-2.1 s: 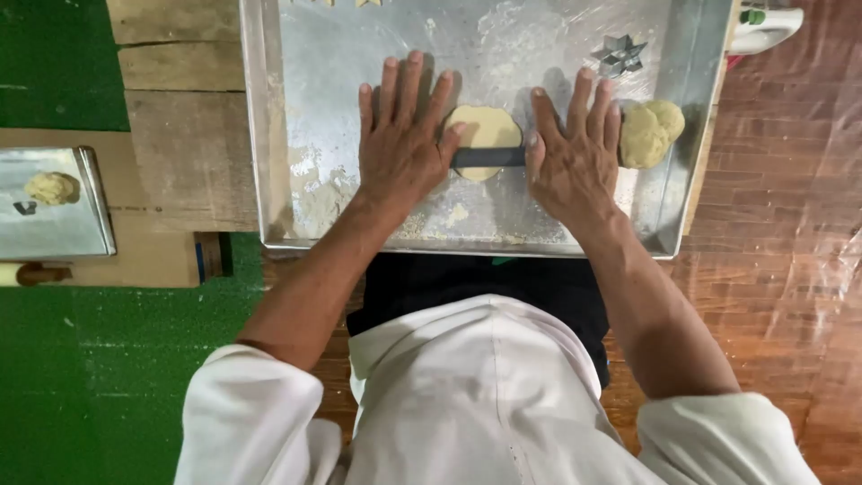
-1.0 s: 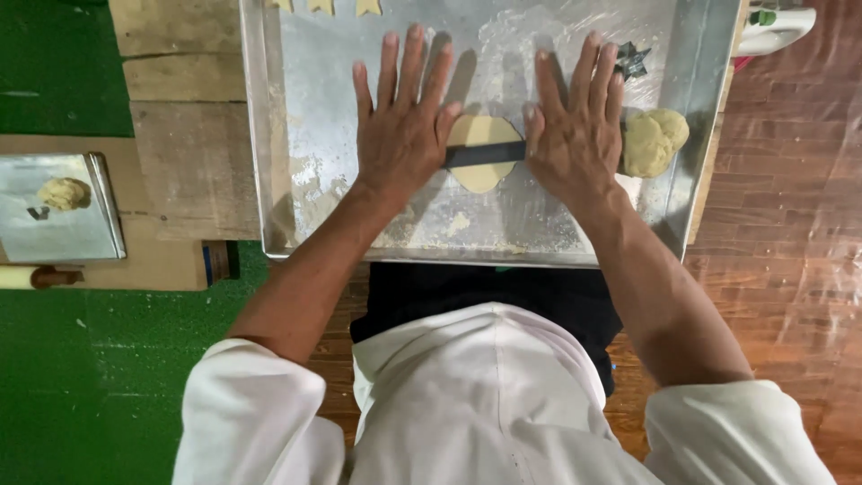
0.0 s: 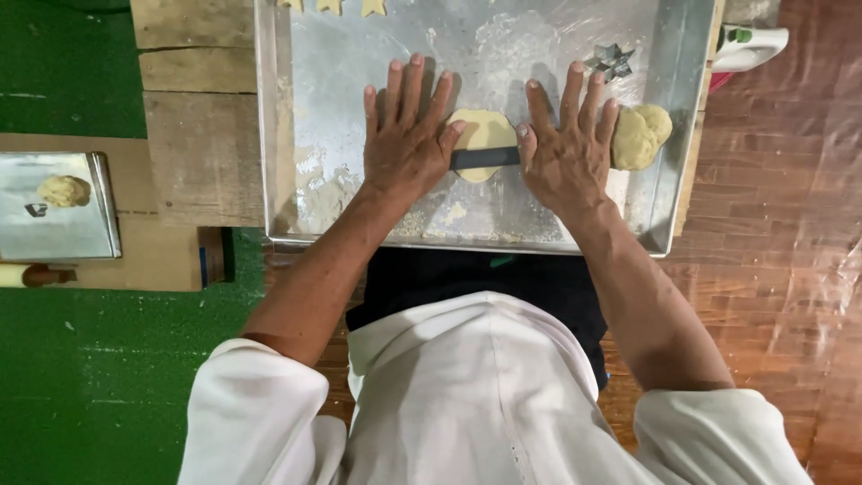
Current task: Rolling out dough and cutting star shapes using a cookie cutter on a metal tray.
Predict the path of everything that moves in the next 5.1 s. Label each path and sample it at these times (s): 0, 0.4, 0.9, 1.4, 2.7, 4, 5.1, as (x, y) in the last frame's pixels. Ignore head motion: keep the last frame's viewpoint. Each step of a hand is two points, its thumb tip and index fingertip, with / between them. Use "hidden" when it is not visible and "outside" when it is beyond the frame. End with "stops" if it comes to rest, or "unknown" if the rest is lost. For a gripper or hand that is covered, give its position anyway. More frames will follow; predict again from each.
dark gray rolling pin: (488, 158) (491, 173) (490, 191) (490, 191) (490, 191) (490, 191) (484, 184)
metal star cookie cutter: (610, 63) (610, 63) (610, 63) (610, 63) (607, 63) (449, 97) (448, 99)
flattened piece of dough: (481, 144) (480, 146) (478, 151) (478, 142) (462, 109) (453, 110) (463, 109)
left hand: (461, 124)/(447, 71) (468, 167)/(453, 114) (457, 134)/(453, 95) (468, 115)/(476, 93) (426, 83)/(444, 65) (407, 88)/(433, 79) (418, 202)/(417, 175)
right hand: (524, 126)/(532, 83) (526, 171)/(536, 128) (528, 158)/(530, 118) (500, 128)/(500, 122) (596, 77)/(611, 34) (452, 113)/(450, 80) (524, 196)/(523, 167)

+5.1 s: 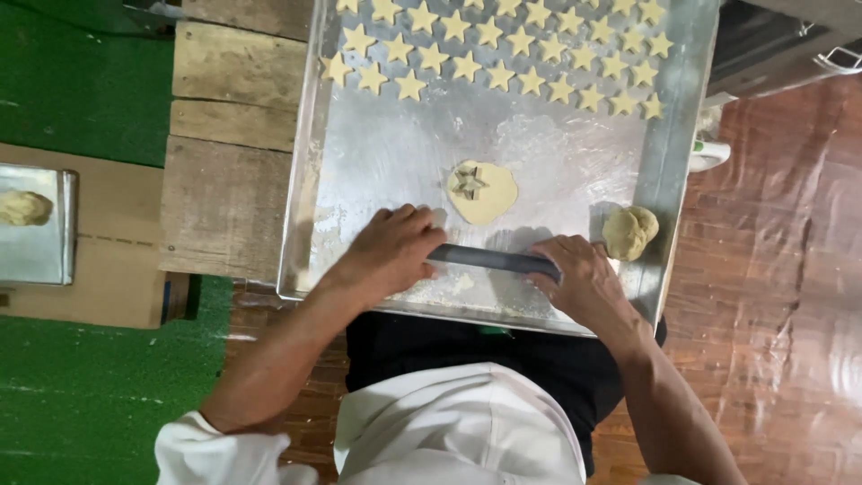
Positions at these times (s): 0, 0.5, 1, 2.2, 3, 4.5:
dark gray rolling pin: (490, 259) (478, 189) (472, 184) (475, 184) (479, 247) (484, 249)
metal star cookie cutter: (467, 181) (467, 181) (467, 181) (467, 181) (467, 181) (506, 178)
left hand: (433, 274)/(433, 247) (422, 195)/(424, 174) (419, 189)/(422, 169) (421, 187)/(426, 171) (434, 249)/(430, 220) (449, 170)/(457, 166)
right hand: (531, 278)/(533, 251) (522, 201)/(522, 184) (518, 188)/(517, 179) (517, 194)/(518, 184) (521, 266)/(519, 248) (519, 180)/(512, 182)

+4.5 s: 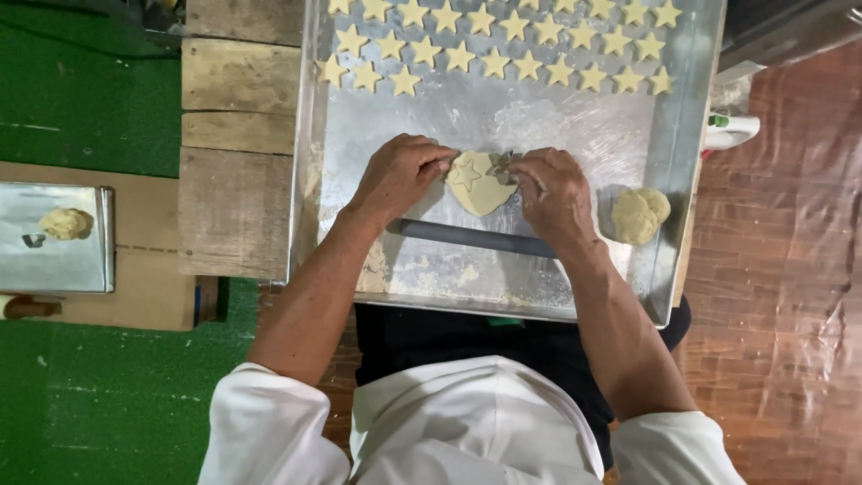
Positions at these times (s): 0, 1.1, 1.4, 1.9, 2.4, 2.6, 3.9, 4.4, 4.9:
dark gray rolling pin: (481, 238) (481, 238) (481, 238) (481, 238) (481, 238) (495, 247) (496, 164) stops
left hand: (446, 162)/(454, 157) (447, 156)/(451, 152) (446, 155)/(452, 152) (444, 154)/(452, 152) (435, 225)/(440, 220) (435, 252)/(436, 237) (444, 162)/(436, 154) (447, 165)/(440, 155) (450, 166)/(433, 156)
right hand: (518, 168)/(510, 170) (501, 177)/(498, 179) (500, 176)/(496, 178) (499, 179)/(494, 178) (536, 210)/(537, 205) (539, 269)/(542, 244) (547, 174)/(541, 161) stops

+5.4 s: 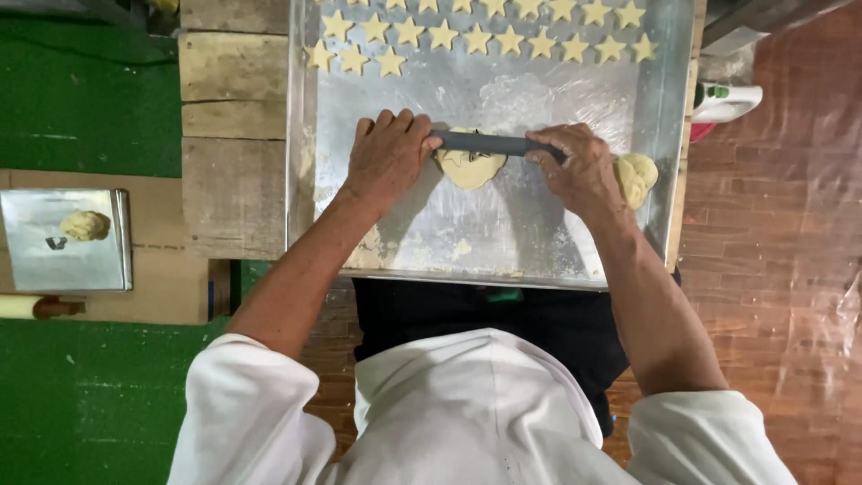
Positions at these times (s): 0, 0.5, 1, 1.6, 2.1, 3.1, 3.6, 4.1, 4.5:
dark gray rolling pin: (483, 144) (490, 202) (504, 241) (504, 239) (502, 237) (496, 229) stops
metal star cookie cutter: (477, 147) (477, 147) (480, 145) (509, 158) (478, 169) stops
left hand: (438, 136)/(423, 133) (445, 196)/(439, 187) (462, 221)/(457, 213) (464, 215)/(457, 210) (463, 214)/(457, 210) (462, 212)/(456, 207) (462, 213)/(458, 208) (464, 213)/(457, 208) (465, 233)/(457, 211)
right hand: (529, 151)/(530, 140) (531, 211)/(527, 189) (491, 161)/(489, 136) (518, 170)/(514, 151) (486, 181)/(488, 161) (470, 181)/(483, 154) (474, 180)/(485, 161) (475, 179)/(487, 160) (485, 180)/(500, 165)

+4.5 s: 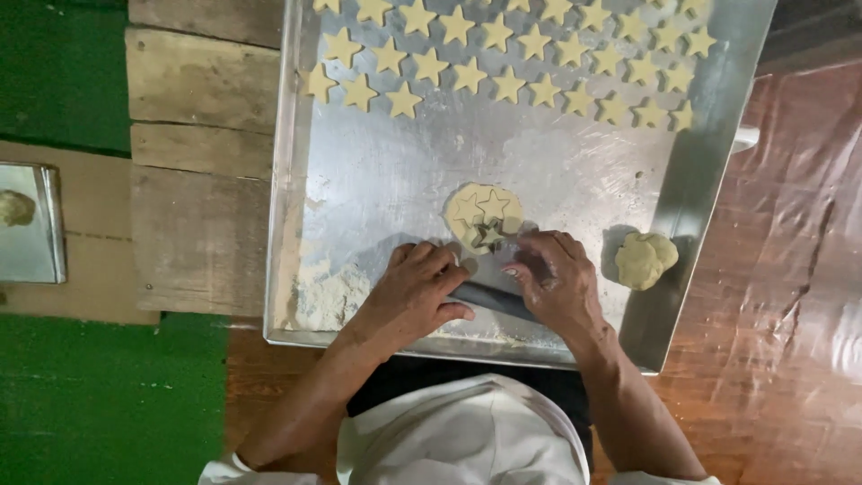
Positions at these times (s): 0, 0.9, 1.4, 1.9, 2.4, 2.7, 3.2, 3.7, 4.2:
dark gray rolling pin: (502, 302) (501, 248) (506, 237) (507, 230) (504, 247) (509, 229) (503, 252) (501, 283) (497, 330)
left hand: (472, 310)/(464, 280) (462, 251)/(445, 233) (469, 234)/(439, 224) (473, 205)/(442, 209) (469, 251)/(442, 236) (468, 206)/(435, 213) (463, 258)/(442, 238) (448, 281)/(445, 257) (476, 195)/(483, 184)
right hand: (503, 262)/(519, 242) (538, 262)/(543, 250) (549, 247)/(543, 234) (558, 236)/(547, 226) (540, 254)/(540, 244) (551, 230)/(545, 222) (540, 262)/(545, 253) (535, 306)/(537, 285) (514, 199)/(506, 189)

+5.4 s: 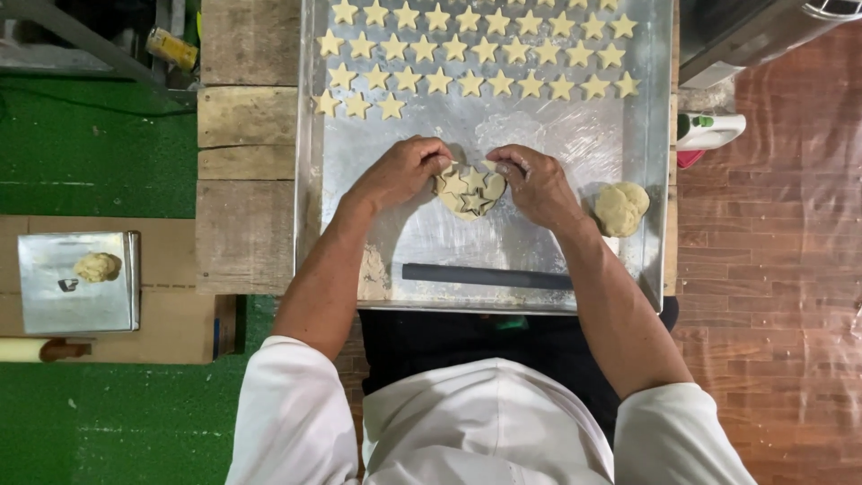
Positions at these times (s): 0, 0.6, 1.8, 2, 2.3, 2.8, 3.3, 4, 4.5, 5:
metal star cookie cutter: (474, 202) (474, 202) (493, 179) (549, 137) stops
left hand: (449, 160)/(448, 170) (445, 170)/(445, 169) (443, 167)/(444, 168) (446, 170)/(444, 170) (428, 179)/(428, 185) (434, 201)/(431, 201) (434, 206)/(430, 205) (433, 209)/(433, 211) (439, 213)/(437, 212) (441, 195)/(446, 198)
right hand: (499, 165)/(491, 158) (497, 196)/(499, 186) (497, 181)/(493, 190) (555, 152)/(555, 145) (527, 159)/(521, 151) (498, 200)/(499, 192) (497, 196)/(494, 189) (492, 202)/(485, 204) (493, 199)/(483, 194) (496, 186)/(490, 168)

